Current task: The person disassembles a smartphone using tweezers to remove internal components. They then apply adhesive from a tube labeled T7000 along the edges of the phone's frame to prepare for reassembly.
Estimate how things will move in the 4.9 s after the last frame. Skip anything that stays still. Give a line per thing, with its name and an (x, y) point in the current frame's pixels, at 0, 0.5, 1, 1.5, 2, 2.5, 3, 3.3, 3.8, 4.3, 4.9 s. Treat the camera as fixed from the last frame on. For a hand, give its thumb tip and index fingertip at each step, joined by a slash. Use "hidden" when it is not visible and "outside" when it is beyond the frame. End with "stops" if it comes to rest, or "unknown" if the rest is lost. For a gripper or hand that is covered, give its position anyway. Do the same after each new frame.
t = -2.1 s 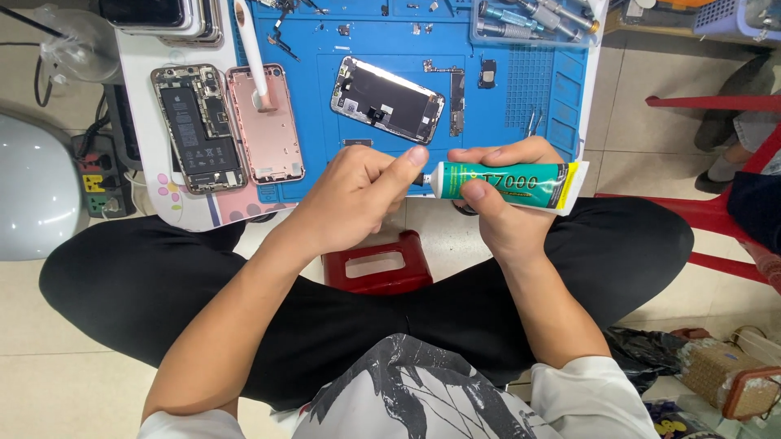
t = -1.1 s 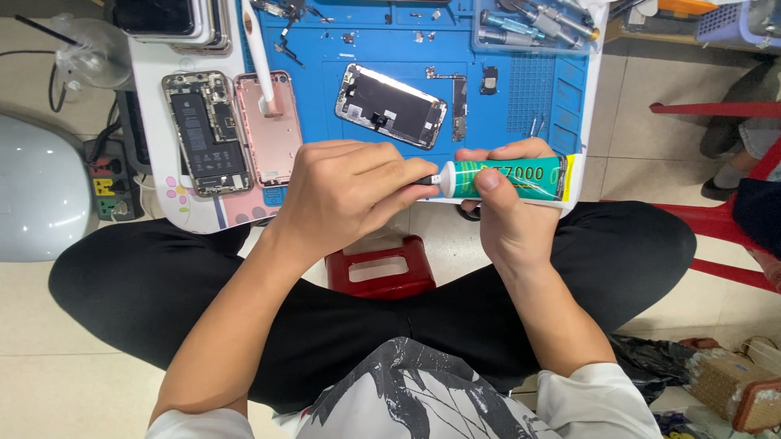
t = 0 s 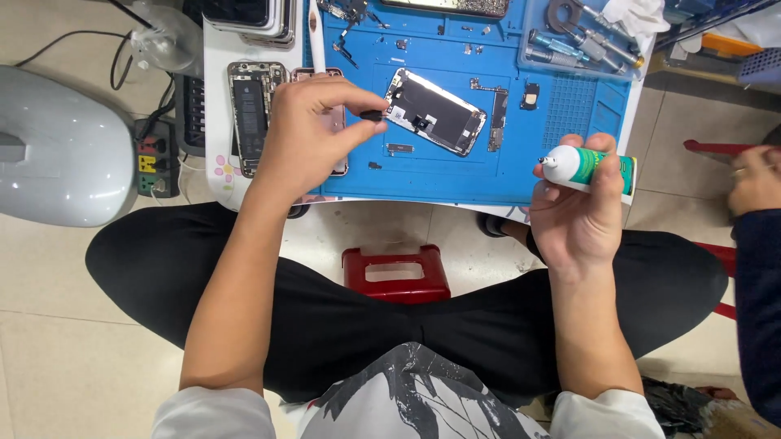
green T7000 glue tube: (586, 171) (583, 166) (625, 159) (618, 168) (613, 162) (614, 146) (594, 157) (581, 149) (578, 151) (582, 159) (587, 156)
small black glue cap: (372, 116) (355, 116) hidden hidden hidden hidden (368, 144) stops
black phone screen assembly: (434, 111) (434, 111) (440, 112) (444, 114) (443, 114) (461, 124) (480, 179) (465, 174) (450, 173) stops
left hand: (385, 124)/(387, 109) (362, 128)/(357, 106) (459, 155)/(477, 99) (454, 151)/(471, 97) (456, 152)/(470, 110) (483, 166)/(475, 112) (476, 174)/(463, 147) (457, 163)/(455, 131) (430, 139)/(450, 117) (451, 162)/(461, 135) (438, 147)/(444, 142)
right hand: (609, 161)/(592, 150) (610, 154)/(589, 146) (655, 151)/(633, 144) (644, 157)/(624, 152) (638, 151)/(617, 149) (636, 139)/(615, 124) (589, 157)/(582, 118) (538, 146)/(575, 106) (500, 158)/(573, 106) (498, 166)/(579, 116) (512, 157)/(581, 113)

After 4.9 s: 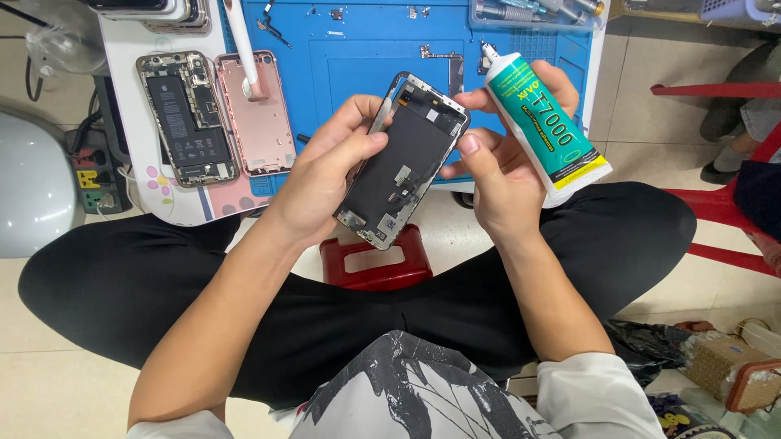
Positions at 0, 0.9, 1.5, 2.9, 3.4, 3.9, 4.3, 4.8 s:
green T7000 glue tube: (544, 126) (534, 155) (564, 171) (631, 123) (583, 93) (617, 114) (606, 126) (606, 140)
black phone screen assembly: (402, 161) (398, 155) (399, 133) (404, 99) (428, 111) (432, 130) (419, 151) (410, 155)
left hand: (383, 133)/(388, 127) (406, 209)/(400, 126) (387, 188)/(363, 119) (368, 128)/(383, 119) (410, 115)/(431, 115) (431, 195)/(433, 94) (427, 202)/(415, 104) (421, 213)/(410, 110)
right hand: (465, 135)/(533, 77) (451, 160)/(530, 108) (475, 162)/(579, 131) (622, 133)/(616, 76) (519, 93)/(558, 44) (483, 175)/(584, 71) (477, 207)/(577, 85) (468, 219)/(578, 102)

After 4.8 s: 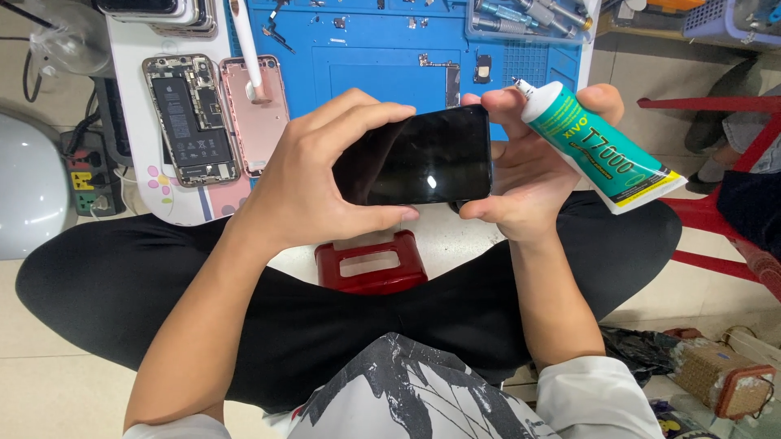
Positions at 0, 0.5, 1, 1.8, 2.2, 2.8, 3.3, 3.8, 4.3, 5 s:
green T7000 glue tube: (598, 144) (603, 137) (583, 127) (667, 148) (571, 175) (540, 183) (532, 187) stops
black phone screen assembly: (412, 157) (415, 155) (402, 157) (430, 167) (438, 197) (427, 201) (423, 201) stops
left hand: (423, 213)/(414, 114) (411, 210)/(415, 112) (352, 219)/(354, 143) (384, 161)/(419, 173) (407, 180)/(431, 196) (402, 177)/(435, 199) (404, 174)/(425, 189) (401, 174)/(427, 183) (403, 175)/(424, 187) (403, 174)/(420, 187)
right hand: (467, 219)/(572, 109) (478, 200)/(584, 100) (482, 186)/(562, 90) (659, 164)/(653, 97) (515, 184)/(515, 142) (470, 190)/(486, 155) (459, 194)/(470, 161) (455, 188)/(467, 158) stops

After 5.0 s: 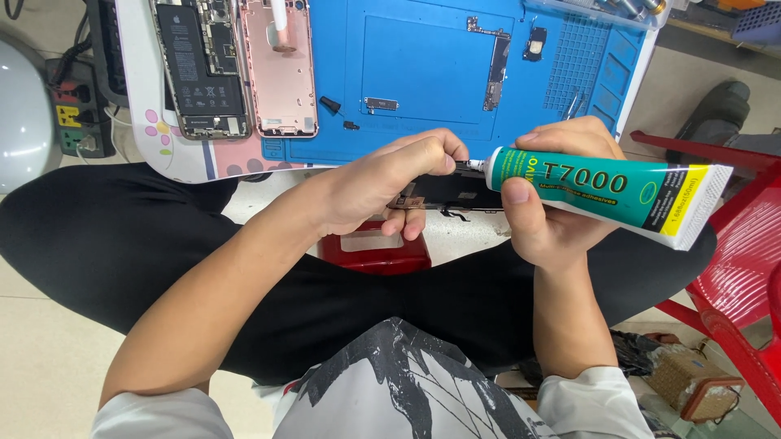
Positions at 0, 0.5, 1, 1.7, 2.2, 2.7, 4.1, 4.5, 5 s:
green T7000 glue tube: (603, 190) (601, 189) (603, 190) (610, 190) (621, 187) (632, 187) (672, 182) (682, 180) (698, 179)
left hand: (448, 156)/(461, 172) (445, 156)/(460, 173) (445, 156)/(459, 172) (442, 154)/(459, 173) (444, 159)/(462, 186) (442, 155)/(462, 180) (433, 153)/(455, 169) stops
right hand: (513, 175)/(524, 147) (514, 175)/(522, 146) (516, 174)/(523, 147) (522, 175)/(532, 148) (529, 173)/(541, 147) (539, 170)/(549, 146) (575, 162)/(583, 139) (583, 159)/(598, 135) (597, 156)/(614, 136)

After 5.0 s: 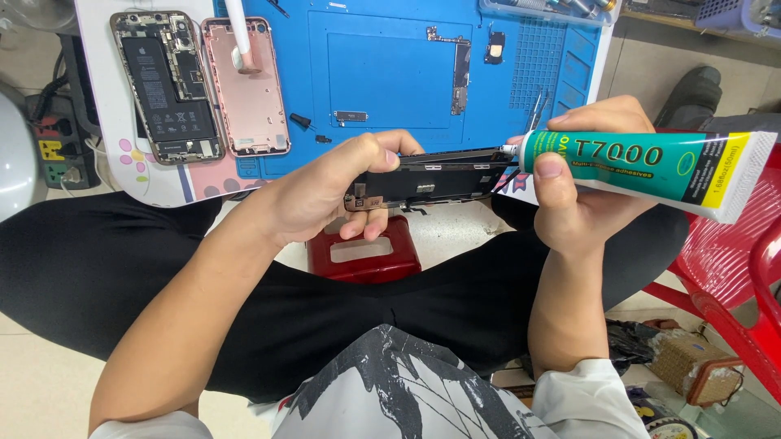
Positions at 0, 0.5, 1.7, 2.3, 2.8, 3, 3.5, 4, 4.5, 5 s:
green T7000 glue tube: (641, 166) (655, 165) (712, 148) (535, 203) (471, 215) (475, 214) (482, 232) (578, 252) (593, 216) (576, 229)
black phone screen assembly: (430, 179) (430, 179) (431, 180) (435, 160) (425, 168) (423, 175) (434, 173) (445, 182) (439, 185) (427, 189)
left hand: (392, 159)/(416, 172) (388, 160)/(419, 167) (391, 162)/(414, 179) (402, 144)/(427, 153) (405, 148)/(424, 165) (412, 138)/(429, 164) (420, 166)/(424, 149) (428, 175)/(429, 165) (447, 187)/(437, 171) (447, 195)/(437, 181)
right hand: (547, 151)/(563, 131) (562, 153)/(579, 129) (671, 148)/(669, 104) (468, 166)/(523, 168) (446, 156)/(454, 187) (451, 153)/(457, 186) (460, 176)/(474, 215) (534, 198)/(587, 196) (535, 217)/(539, 160) (505, 218)/(514, 170)

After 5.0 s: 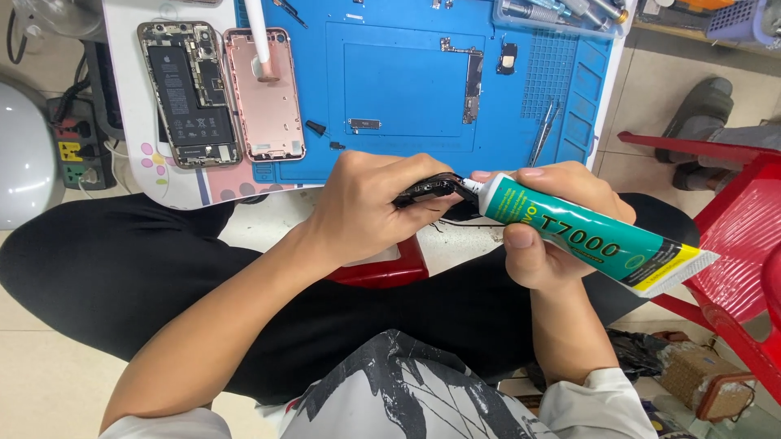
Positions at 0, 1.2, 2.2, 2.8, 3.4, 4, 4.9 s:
green T7000 glue tube: (588, 234) (582, 209) (583, 212) (584, 214) (594, 212) (604, 211) (608, 211)
left hand: (459, 199)/(449, 185) (436, 202)/(414, 202) (434, 201)/(421, 197) (434, 203)/(421, 199) (439, 207)/(427, 196) (439, 203)/(432, 195) (430, 188)/(428, 202)
right hand: (518, 223)/(526, 175) (506, 206)/(521, 169) (500, 205)/(515, 171) (501, 206)/(515, 171) (510, 202)/(523, 172) (522, 201)/(529, 172) (526, 199)/(535, 169)

